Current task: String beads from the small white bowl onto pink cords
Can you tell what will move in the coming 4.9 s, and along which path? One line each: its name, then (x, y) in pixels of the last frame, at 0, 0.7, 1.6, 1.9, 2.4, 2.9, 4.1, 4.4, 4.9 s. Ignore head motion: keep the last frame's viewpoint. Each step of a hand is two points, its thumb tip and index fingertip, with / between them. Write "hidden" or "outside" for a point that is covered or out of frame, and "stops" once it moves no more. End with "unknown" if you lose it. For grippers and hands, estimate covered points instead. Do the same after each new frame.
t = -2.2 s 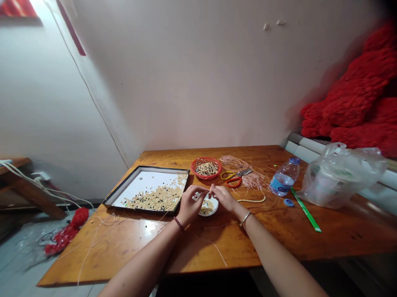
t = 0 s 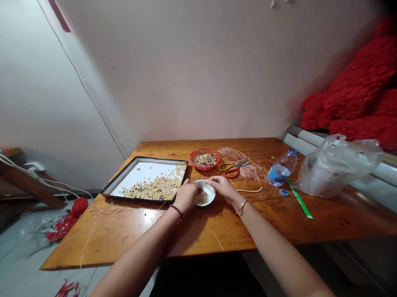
left hand: (204, 192)/(202, 193) (204, 183)/(203, 183) (203, 183)/(203, 184) (203, 183)/(203, 184) (204, 185)/(203, 184) (205, 182)/(206, 180) (206, 184)/(206, 183) stops
right hand: (205, 182)/(207, 185) (206, 182)/(213, 186) stops

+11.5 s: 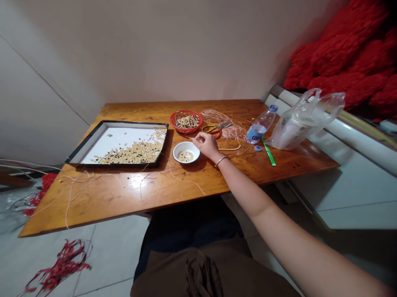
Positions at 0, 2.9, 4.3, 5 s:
right hand: (193, 139)/(196, 143) (190, 140)/(194, 144) (190, 136)/(192, 139) (188, 139)/(188, 141)

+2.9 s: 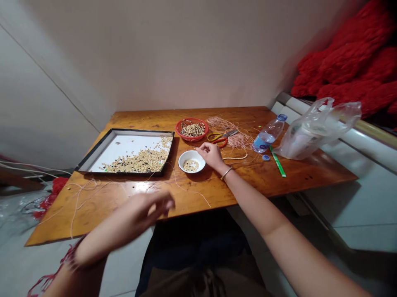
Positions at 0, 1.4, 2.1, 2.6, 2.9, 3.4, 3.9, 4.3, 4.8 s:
pink beading cord: (196, 148) (195, 147) (193, 147) (194, 149) (195, 149) (195, 149) (198, 148) (205, 146) (196, 150)
right hand: (197, 148)/(200, 153) (197, 145)/(198, 148) (195, 148)/(194, 150) (195, 150)/(199, 153) (195, 150)/(199, 154) (196, 148)/(198, 152) (201, 142)/(196, 149) (211, 136)/(209, 140) (196, 149)/(197, 152)

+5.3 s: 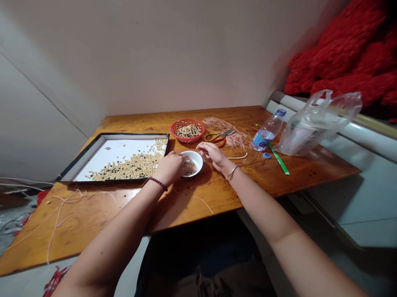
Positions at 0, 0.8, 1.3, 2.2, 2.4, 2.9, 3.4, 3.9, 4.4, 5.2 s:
left hand: (194, 167)/(187, 163) (192, 167)/(187, 168) (189, 158)/(188, 159) (189, 148)/(187, 149) (190, 149)/(188, 149) (189, 148)/(187, 147) (190, 148)/(188, 144) (189, 150)/(187, 147) stops
right hand: (199, 145)/(198, 149) (193, 145)/(202, 155) (194, 148)/(193, 154) (192, 147)/(204, 154) stops

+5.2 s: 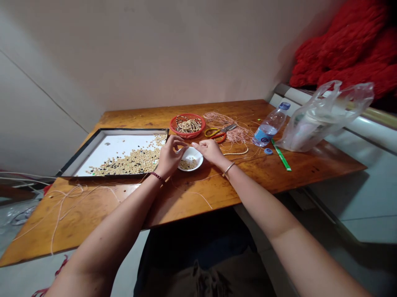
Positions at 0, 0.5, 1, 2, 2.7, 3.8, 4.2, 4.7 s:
left hand: (188, 147)/(184, 142) (188, 152)/(188, 151) (186, 152)/(187, 151) (185, 148)/(182, 148) (188, 155)/(182, 158) (191, 155)/(190, 156) (188, 148)/(187, 148) (189, 149)/(188, 148)
right hand: (192, 144)/(205, 151) (190, 147)/(199, 156) (190, 147)/(191, 155) (194, 148)/(194, 152) (192, 149)/(199, 158) (192, 145)/(204, 153) stops

